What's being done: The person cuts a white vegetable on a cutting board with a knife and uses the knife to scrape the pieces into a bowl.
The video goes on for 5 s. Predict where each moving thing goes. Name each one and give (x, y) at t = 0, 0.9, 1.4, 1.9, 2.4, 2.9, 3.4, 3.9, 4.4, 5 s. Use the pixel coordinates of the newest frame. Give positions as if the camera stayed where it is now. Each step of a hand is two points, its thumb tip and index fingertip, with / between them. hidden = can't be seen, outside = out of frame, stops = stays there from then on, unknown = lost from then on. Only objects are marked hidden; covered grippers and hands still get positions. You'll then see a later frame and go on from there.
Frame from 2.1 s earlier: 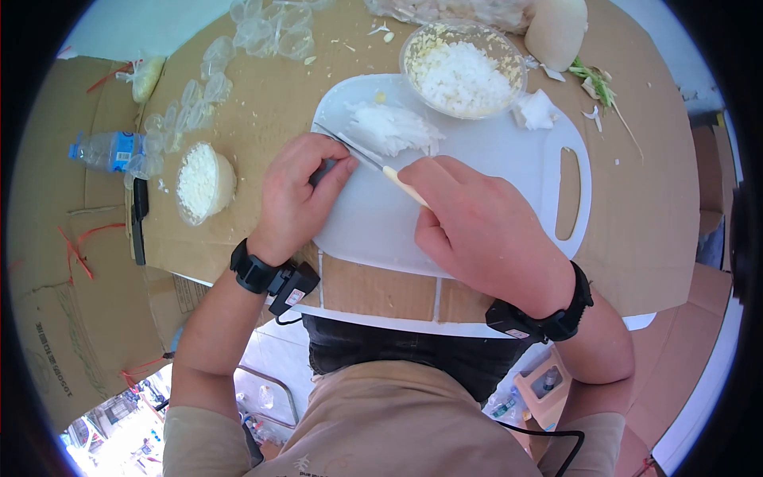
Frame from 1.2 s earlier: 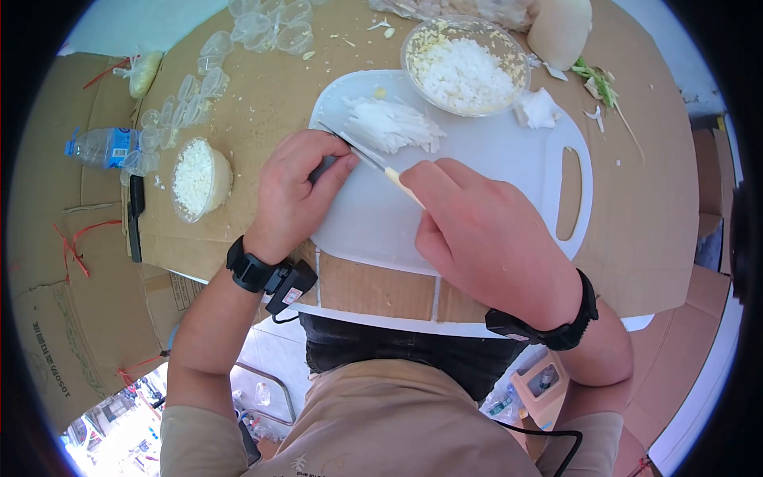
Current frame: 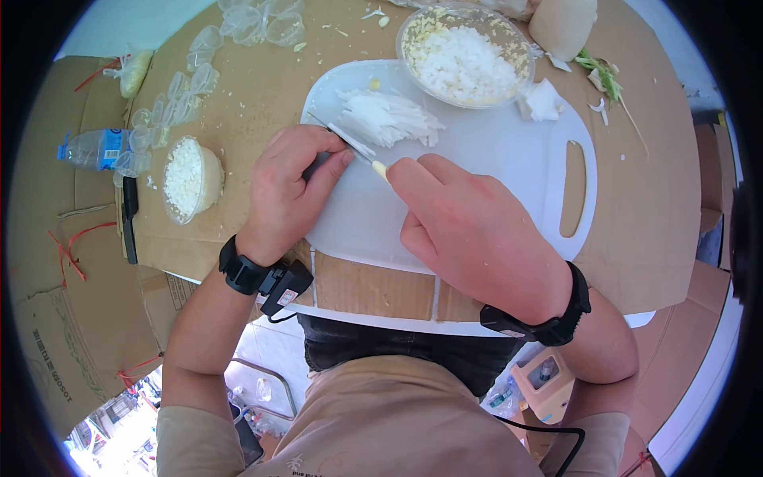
small knife with cream handle: (371, 161) (366, 158) (367, 159) (389, 179) (402, 148) (375, 159) (385, 172) (391, 176) (403, 180) (490, 201)
left hand: (345, 159)/(339, 152) (344, 161)/(340, 153) (345, 159)/(343, 150) (348, 157)/(343, 148) (325, 138)/(325, 129) (340, 152)/(345, 129) (353, 160)/(361, 144) (355, 156)/(360, 142) (360, 153)/(366, 144) (362, 122)/(370, 94)
right hand: (422, 214)/(416, 197) (413, 208)/(411, 194) (414, 203)/(407, 184) (435, 225)/(419, 194) (458, 210)/(443, 177) (436, 208)/(414, 189) (439, 218)/(424, 204) (443, 220)/(425, 204) (451, 224)/(439, 213) (524, 267)/(528, 236)

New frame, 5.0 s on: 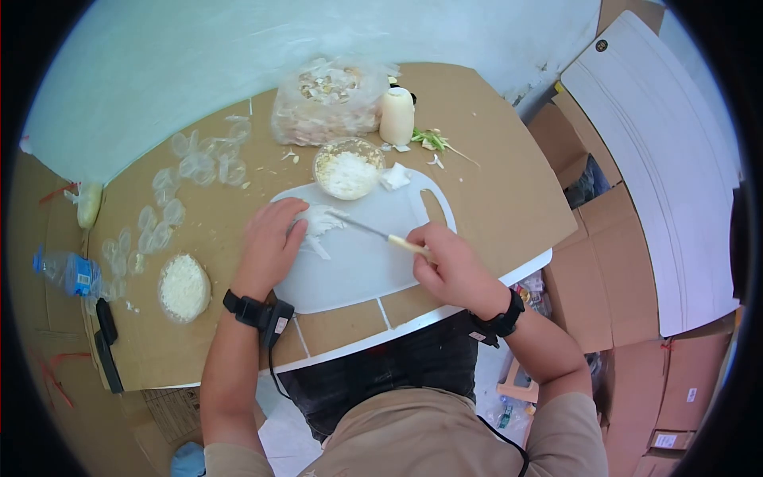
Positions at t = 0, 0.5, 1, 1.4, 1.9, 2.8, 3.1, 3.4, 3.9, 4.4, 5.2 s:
small knife with cream handle: (384, 236) (373, 221) (357, 220) (364, 213) (348, 217) (340, 218) (365, 209) (370, 221) (376, 235) stops
bunch of white radish strips: (317, 224) (324, 224) (328, 235) (324, 237) (327, 237) (330, 242) (331, 240) (334, 236) (337, 228) (330, 236) (338, 235)
left hand: (304, 224)/(304, 207) (312, 229)/(315, 215) (316, 253)/(320, 232) (312, 261)/(316, 221) (317, 262)/(321, 234) (323, 263)/(326, 229) (327, 257)/(330, 227) (332, 248)/(332, 221) (338, 245)/(331, 223) (327, 266)/(313, 248) (340, 257)/(331, 242)
right hand: (418, 260)/(411, 243) (407, 239)/(398, 225) (394, 226)/(377, 215) (399, 222)/(385, 210) (383, 223)/(369, 213) (373, 221)/(360, 214) (397, 224)/(387, 210) (402, 241)/(392, 221) (400, 262)/(388, 232) (393, 264)/(381, 232) (403, 262)/(389, 232)

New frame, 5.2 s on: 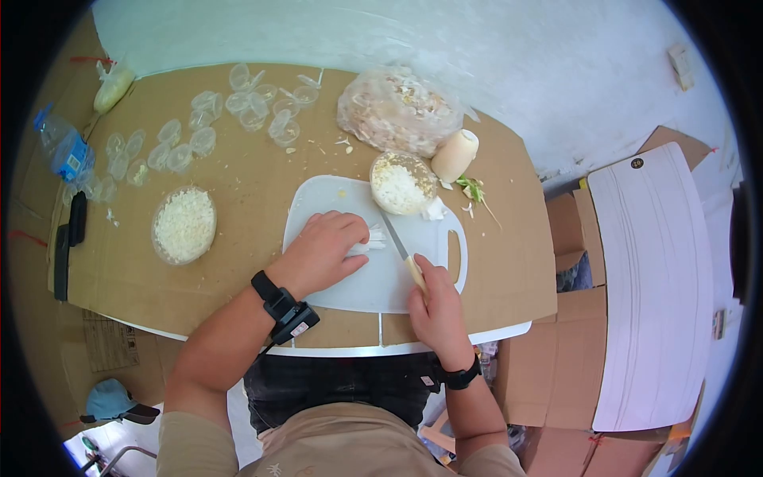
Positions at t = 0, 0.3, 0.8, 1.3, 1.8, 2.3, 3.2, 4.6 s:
small knife with cream handle: (404, 255) (400, 263) (401, 258) (396, 263) (385, 258) (391, 256) (420, 245) (413, 243)
bunch of white radish strips: (365, 240) (359, 243) (358, 244) (358, 243) (356, 243) (338, 241) (362, 239) (357, 236)
left hand: (362, 262)/(361, 244) (356, 265)/(352, 239) (343, 271)/(343, 246) (344, 266)/(347, 254) (344, 263)/(346, 253) (316, 261)/(319, 254) (362, 262)/(368, 250) (369, 246)/(373, 232)
right hand: (419, 289)/(418, 257) (414, 296)/(411, 264) (414, 289)/(414, 259) (413, 294)/(410, 262) (404, 287)/(396, 258) (404, 288)/(400, 258) (432, 277)/(430, 251) (420, 283)/(421, 255)

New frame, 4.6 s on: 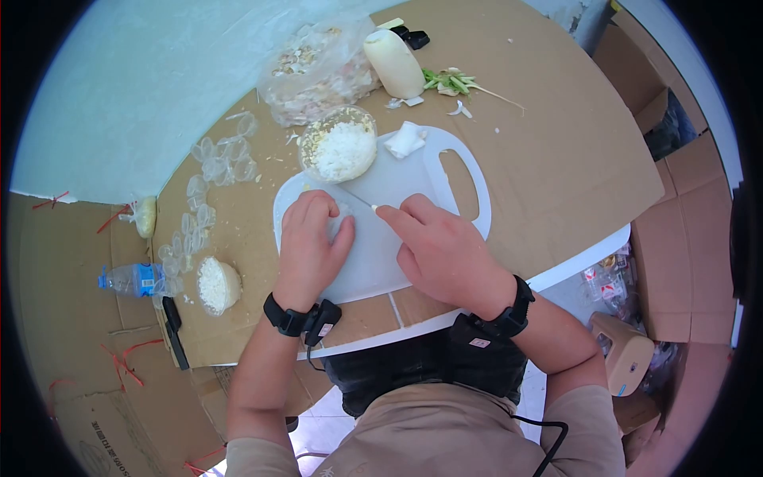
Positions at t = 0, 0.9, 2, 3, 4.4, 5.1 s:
small knife with cream handle: (370, 206) (366, 209) (359, 212) (352, 200) (346, 215) (347, 214)
bunch of white radish strips: (335, 222) (328, 231) (338, 228) (330, 224) stops
left hand: (349, 225)/(334, 215) (298, 219)/(299, 215) (349, 234)/(334, 218) (341, 233)/(329, 214) (337, 231)/(316, 219) (337, 228)/(321, 223)
right hand: (410, 245)/(386, 214) (406, 248)/(381, 216) (399, 260)/(373, 227) (394, 242)/(366, 210) (392, 250)/(364, 225) (394, 246)/(366, 221)

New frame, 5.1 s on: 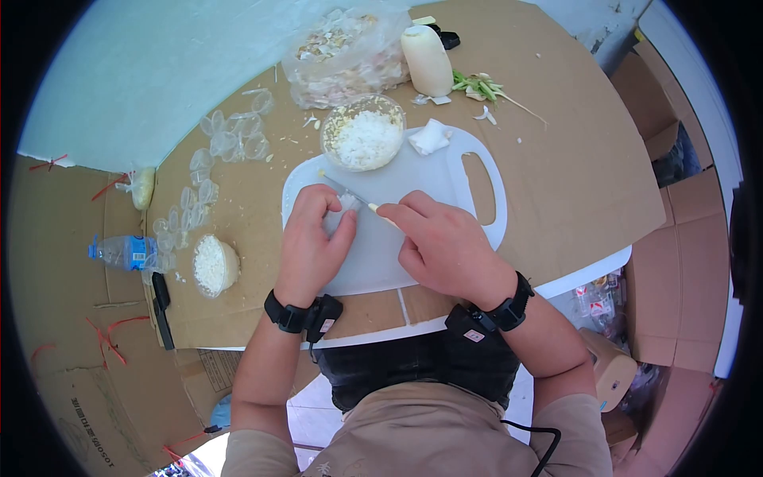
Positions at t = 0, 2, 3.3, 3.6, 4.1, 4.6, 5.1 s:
left hand: (351, 217)/(336, 210) (317, 270)/(308, 267) (354, 225)/(336, 208) (351, 223)/(335, 208) (312, 245)/(303, 229) (316, 237)/(308, 232) (307, 218)/(301, 217)

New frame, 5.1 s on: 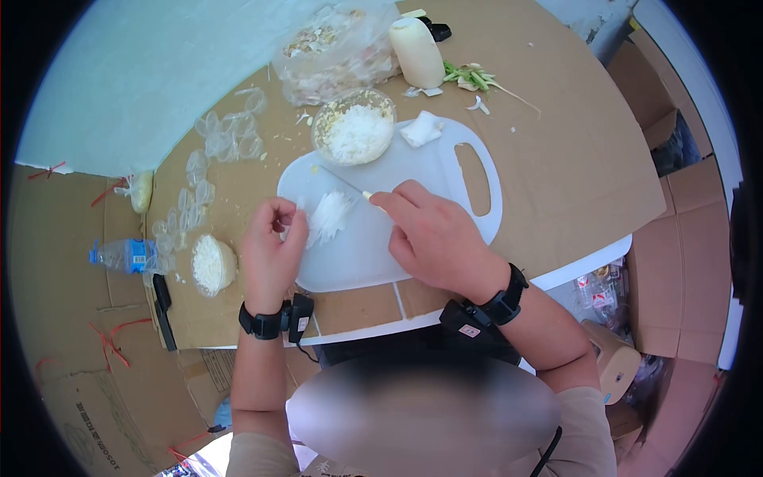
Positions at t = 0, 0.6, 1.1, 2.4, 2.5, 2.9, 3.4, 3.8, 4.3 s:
left hand: (301, 214)/(295, 213) (346, 217)/(326, 202) (338, 210)/(322, 205) (340, 205)/(331, 199) stops
right hand: (402, 231)/(379, 203) (402, 232)/(379, 202) (395, 240)/(370, 210) (408, 223)/(388, 200) (406, 224)/(387, 202) (406, 228)/(393, 216) stops

